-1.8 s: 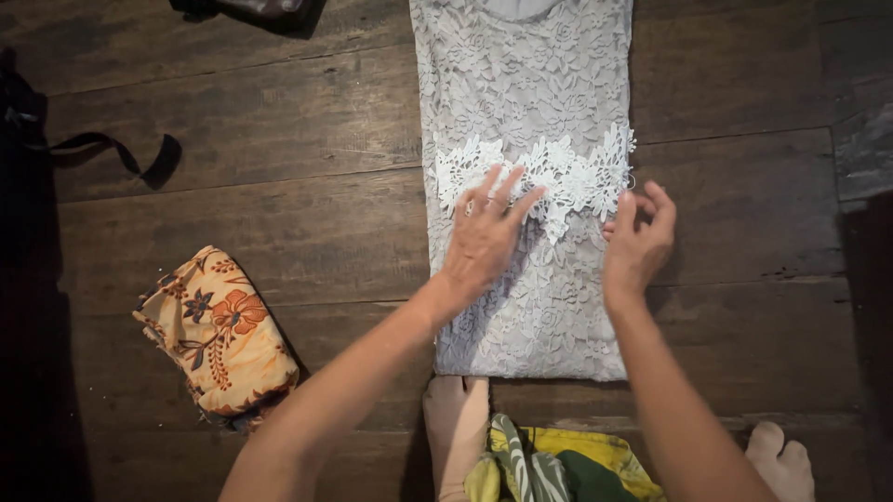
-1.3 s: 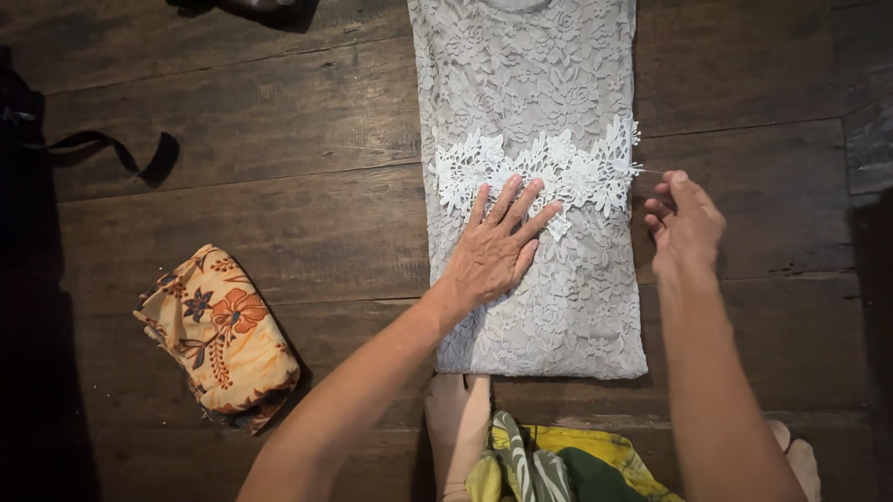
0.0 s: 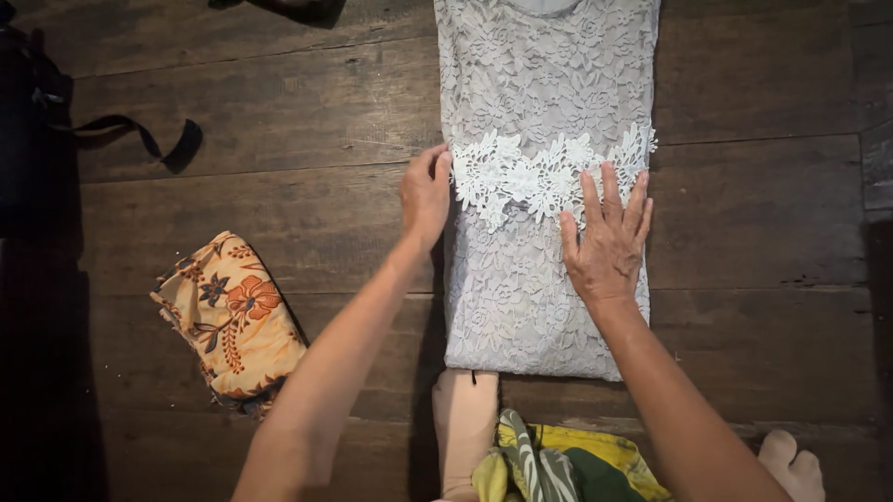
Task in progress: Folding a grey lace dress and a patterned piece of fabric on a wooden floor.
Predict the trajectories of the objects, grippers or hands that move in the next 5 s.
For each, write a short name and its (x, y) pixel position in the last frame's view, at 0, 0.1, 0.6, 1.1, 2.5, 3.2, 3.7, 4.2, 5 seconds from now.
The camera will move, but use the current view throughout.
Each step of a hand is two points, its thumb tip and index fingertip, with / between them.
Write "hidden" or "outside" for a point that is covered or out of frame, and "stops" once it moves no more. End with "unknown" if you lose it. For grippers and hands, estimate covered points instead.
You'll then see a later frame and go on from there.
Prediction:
grey lace dress: (547, 174) (548, 174) (546, 178) (545, 173) (538, 181) (539, 111) (550, 163) (544, 176) (544, 174)
left hand: (450, 155)/(441, 143) (456, 155)/(449, 151) (476, 172)/(451, 158) (474, 169)/(459, 139) (447, 295)/(507, 280) (448, 159)/(454, 186) (474, 248)/(457, 232) (481, 226)/(449, 219) (463, 211)/(441, 206)
right hand: (562, 216)/(583, 177) (562, 216)/(583, 177) (561, 216)/(582, 178) (562, 217)/(582, 177) (618, 311)/(577, 259) (625, 165)/(633, 190) (635, 244)/(643, 278) (623, 228)/(641, 244) (636, 225)/(647, 234)

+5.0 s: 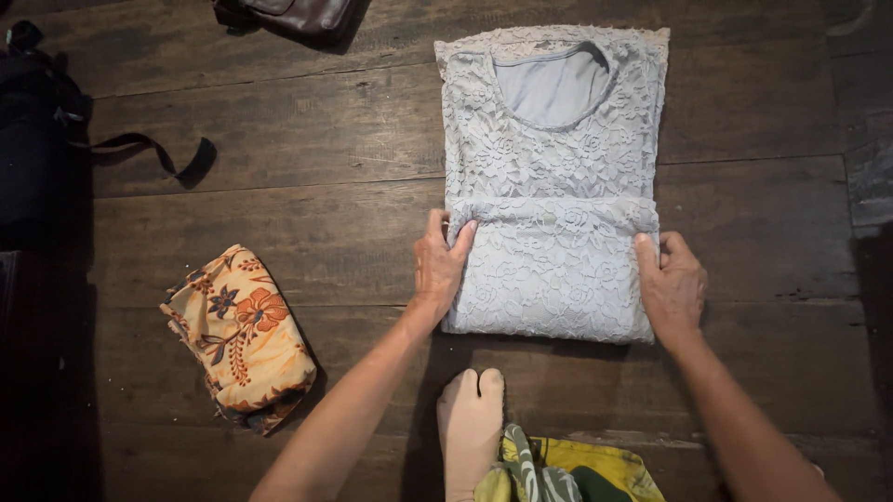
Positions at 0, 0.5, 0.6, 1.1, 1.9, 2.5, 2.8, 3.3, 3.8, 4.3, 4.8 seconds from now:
grey lace dress: (551, 188) (549, 190) (548, 190) (568, 169) (559, 226) (554, 208) (562, 205) (561, 205) (560, 207) (553, 188) (564, 197)
left hand: (473, 224)/(451, 218) (439, 257)/(493, 222) (434, 272)/(491, 224) (466, 205)/(466, 193) (473, 248)/(459, 242) (466, 194)/(443, 192) (526, 213)/(506, 158) (556, 214)/(556, 160) (529, 177)/(521, 139) (494, 186)/(453, 142) (469, 226)/(444, 188)
right hand: (642, 238)/(653, 247) (657, 270)/(628, 216) (652, 275)/(606, 217) (641, 193)/(642, 178) (650, 249)/(663, 267) (644, 195)/(667, 203) (612, 195)/(656, 153) (558, 195)/(565, 147) (577, 163)/(611, 118) (610, 154)/(699, 145) (644, 174)/(710, 169)

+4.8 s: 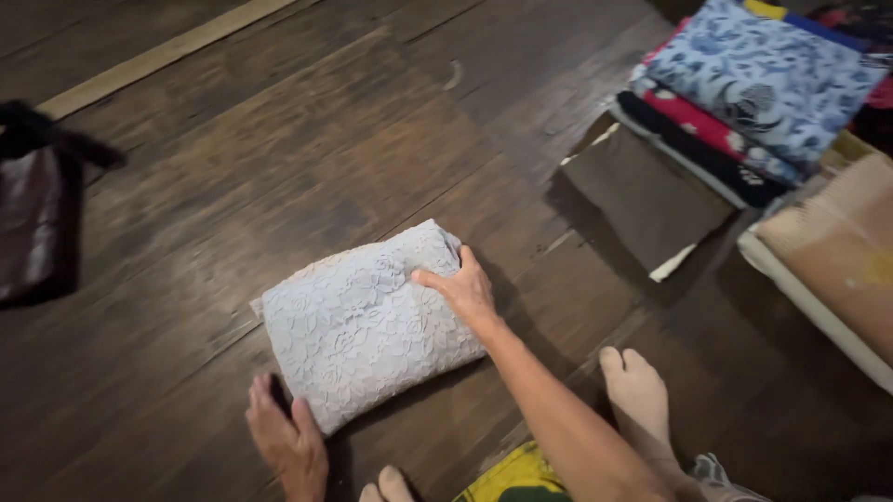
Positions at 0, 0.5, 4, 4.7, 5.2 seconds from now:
grey lace dress: (374, 323) (498, 208) (887, 261) hidden hidden
left hand: (303, 396)/(262, 376) (318, 398)/(273, 379) (312, 419)/(282, 373) (357, 427)/(316, 375) (194, 464)/(148, 455)
right hand: (416, 277)/(464, 247) (561, 222)/(581, 226) (624, 371)/(618, 361) (608, 350)/(598, 322) (559, 323)/(538, 300)

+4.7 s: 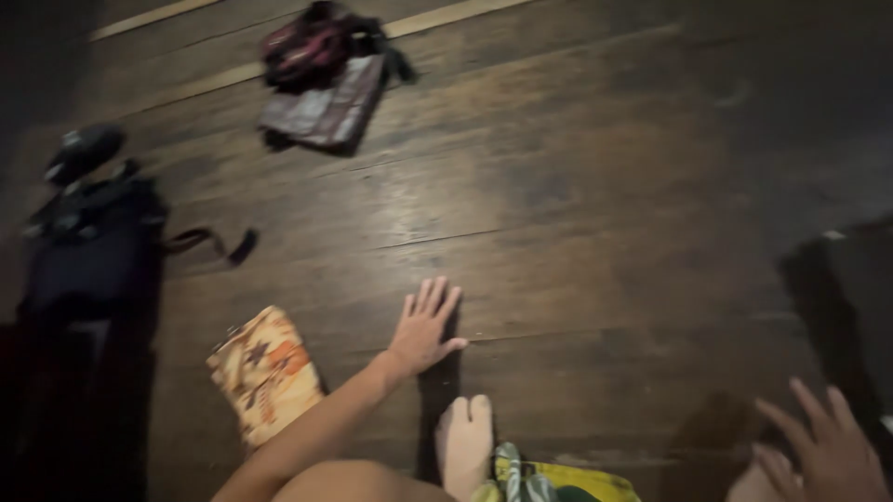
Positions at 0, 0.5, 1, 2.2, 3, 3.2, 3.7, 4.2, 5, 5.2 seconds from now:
orange and blue floral fabric: (265, 374) (265, 374) (277, 386) (521, 247) (480, 258) (506, 284) (514, 286) (512, 286) (562, 354) (554, 348)
left hand: (464, 344)/(453, 287) (356, 300)/(337, 279) (252, 370)/(235, 372) (520, 312)/(499, 299) (552, 327)/(559, 296) (603, 436)/(623, 403) (436, 266)/(422, 246) (537, 377)/(537, 355) (476, 312)/(475, 273) (515, 344)/(531, 311)
right hand: (760, 438)/(765, 402) (709, 374)/(696, 338) (750, 406)/(775, 379) (749, 440)/(770, 402) (690, 423)/(696, 403) (678, 417)/(689, 385) (675, 433)/(679, 401) (712, 380)/(681, 378) (719, 393)/(703, 400) (721, 398)/(725, 379)

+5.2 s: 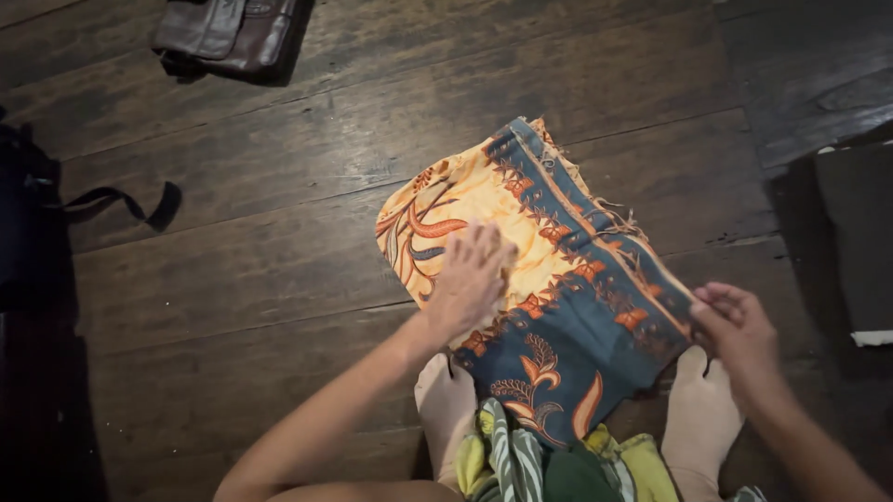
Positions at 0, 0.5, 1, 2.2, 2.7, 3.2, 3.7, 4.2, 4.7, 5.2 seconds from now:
orange and blue floral fabric: (537, 279) (540, 275) (521, 269) (510, 283) (564, 250) (562, 288) outside (547, 231) (550, 233) (526, 205)
left hand: (497, 279)/(512, 243) (499, 294)/(517, 258) (597, 413)/(638, 349) (424, 224)/(390, 195) (362, 215)/(372, 206) (424, 342)/(433, 344) (458, 367)/(459, 392) (217, 250)/(196, 233) (507, 379)/(498, 314) (356, 183)/(372, 185)
right hand: (698, 309)/(701, 291) (656, 349)/(678, 325) (615, 445)/(632, 432) (608, 325)/(615, 321) (840, 256)/(800, 234) (698, 326)/(700, 325) (696, 386)/(697, 365) (690, 364)/(693, 368) (694, 366)/(694, 364) (702, 363)/(698, 357)

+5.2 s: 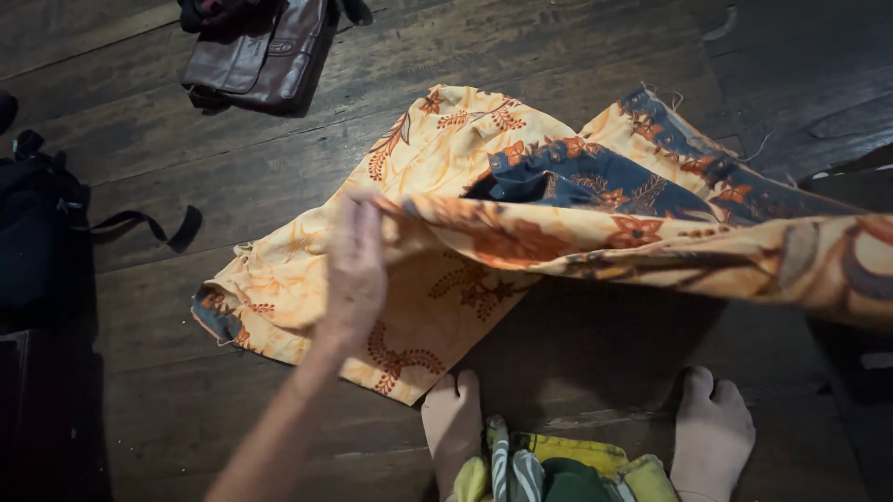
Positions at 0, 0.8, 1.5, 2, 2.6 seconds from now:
orange and blue floral fabric: (530, 230) (552, 264) (474, 38) (501, 55) (510, 165)
left hand: (376, 207)/(389, 209) (243, 274)/(247, 258) (464, 377)/(457, 392) (464, 374)/(459, 379) (373, 346)/(361, 341)
right hand: (708, 389)/(704, 384) (692, 390)/(697, 389) (692, 380)/(700, 392) unknown

